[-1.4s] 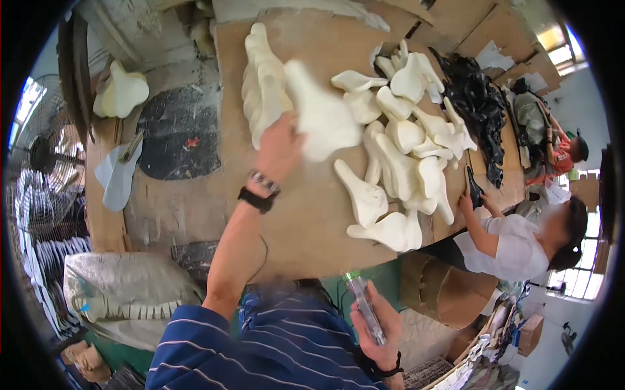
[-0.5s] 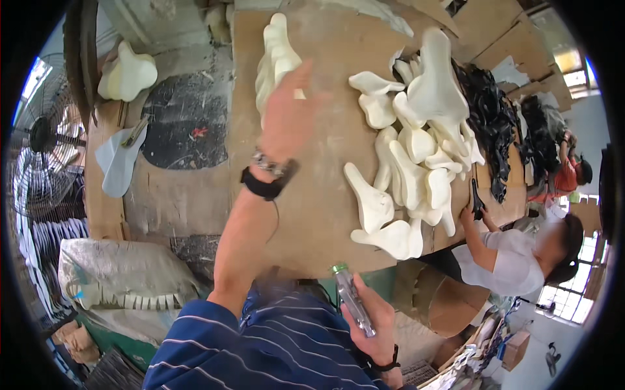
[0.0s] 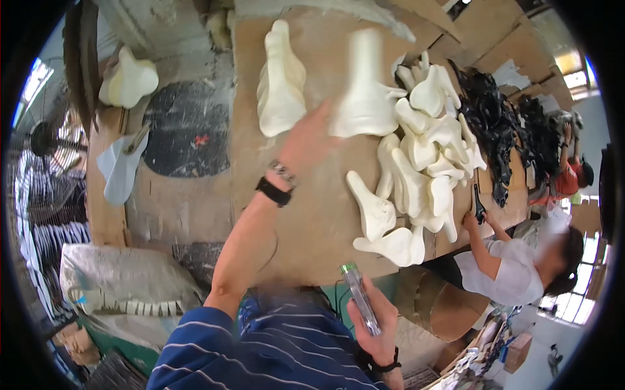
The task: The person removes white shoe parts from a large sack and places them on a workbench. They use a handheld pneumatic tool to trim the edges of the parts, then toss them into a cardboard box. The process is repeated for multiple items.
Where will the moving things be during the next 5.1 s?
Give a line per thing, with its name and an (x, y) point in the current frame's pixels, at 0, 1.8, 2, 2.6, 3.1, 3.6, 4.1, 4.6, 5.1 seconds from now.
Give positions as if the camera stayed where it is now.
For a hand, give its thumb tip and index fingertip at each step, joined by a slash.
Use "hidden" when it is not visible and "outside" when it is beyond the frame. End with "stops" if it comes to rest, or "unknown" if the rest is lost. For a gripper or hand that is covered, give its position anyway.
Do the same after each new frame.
metal pneumatic spray gun: (361, 299) (367, 281) (354, 274) (361, 286) (365, 307) (340, 289) (253, 231) (209, 209) (209, 209)
white foam saddle pad: hidden (276, 73) (262, 100) (284, 80) (447, 124) hidden hidden hidden hidden
white foam saddle pad: hidden (273, 31) (273, 31) (272, 48) (423, 78) hidden hidden hidden hidden
large woven sack: (129, 288) (129, 288) (129, 288) (129, 288) (129, 288) (129, 288) (129, 288) (129, 288) (115, 272)
left hand: (328, 137)/(315, 104) (260, 94)/(250, 78) (248, 119)/(243, 102) (263, 91)/(267, 76) (396, 160)/(396, 112) (241, 291)/(234, 275) (153, 312)/(143, 303) (104, 310)/(97, 308) (96, 303)/(101, 303)
right hand: (351, 307)/(366, 277) (354, 285)/(374, 254) (343, 281)/(359, 248) (340, 297)/(367, 258) (353, 313)/(372, 287) (338, 298)/(340, 275) (259, 242)/(262, 209) (137, 296)/(125, 291) (95, 242)/(79, 229)

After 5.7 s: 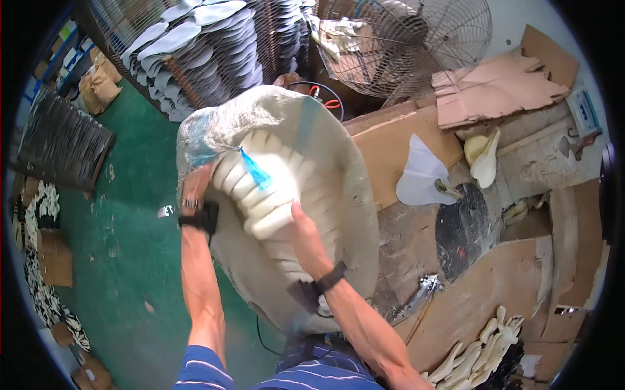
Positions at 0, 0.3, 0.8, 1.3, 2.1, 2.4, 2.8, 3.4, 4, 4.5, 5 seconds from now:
large woven sack: (288, 200) (288, 200) (288, 200) (288, 200) (288, 200) (288, 200) (300, 238) (301, 242) (308, 227) stops
stack of white foam saddle pads: (258, 190) (304, 257) (429, 347) (479, 334) (485, 302) stops
stack of white foam saddle pads: hidden hidden hidden hidden (314, 273) (314, 273) (314, 273) (314, 273) (333, 273) (346, 260) (337, 260)
left hand: (226, 166)/(226, 175) (245, 260)/(249, 233) (423, 340)/(434, 310) (504, 314)/(503, 306) (310, 261)/(306, 244) (299, 291)/(280, 259) (290, 334)/(273, 316) (286, 345)/(276, 342) (307, 247)/(274, 226) (343, 244)/(321, 225) (337, 264)/(316, 254)
right hand: (307, 202)/(284, 203) (353, 311)/(351, 294) (444, 377)/(455, 350) (477, 356)/(488, 355) (466, 312)/(474, 312) (350, 302)/(347, 292) (325, 329)/(320, 323) (324, 332)/(323, 320) (335, 319)/(349, 307) (355, 298)/(371, 278) (347, 300)/(355, 286)

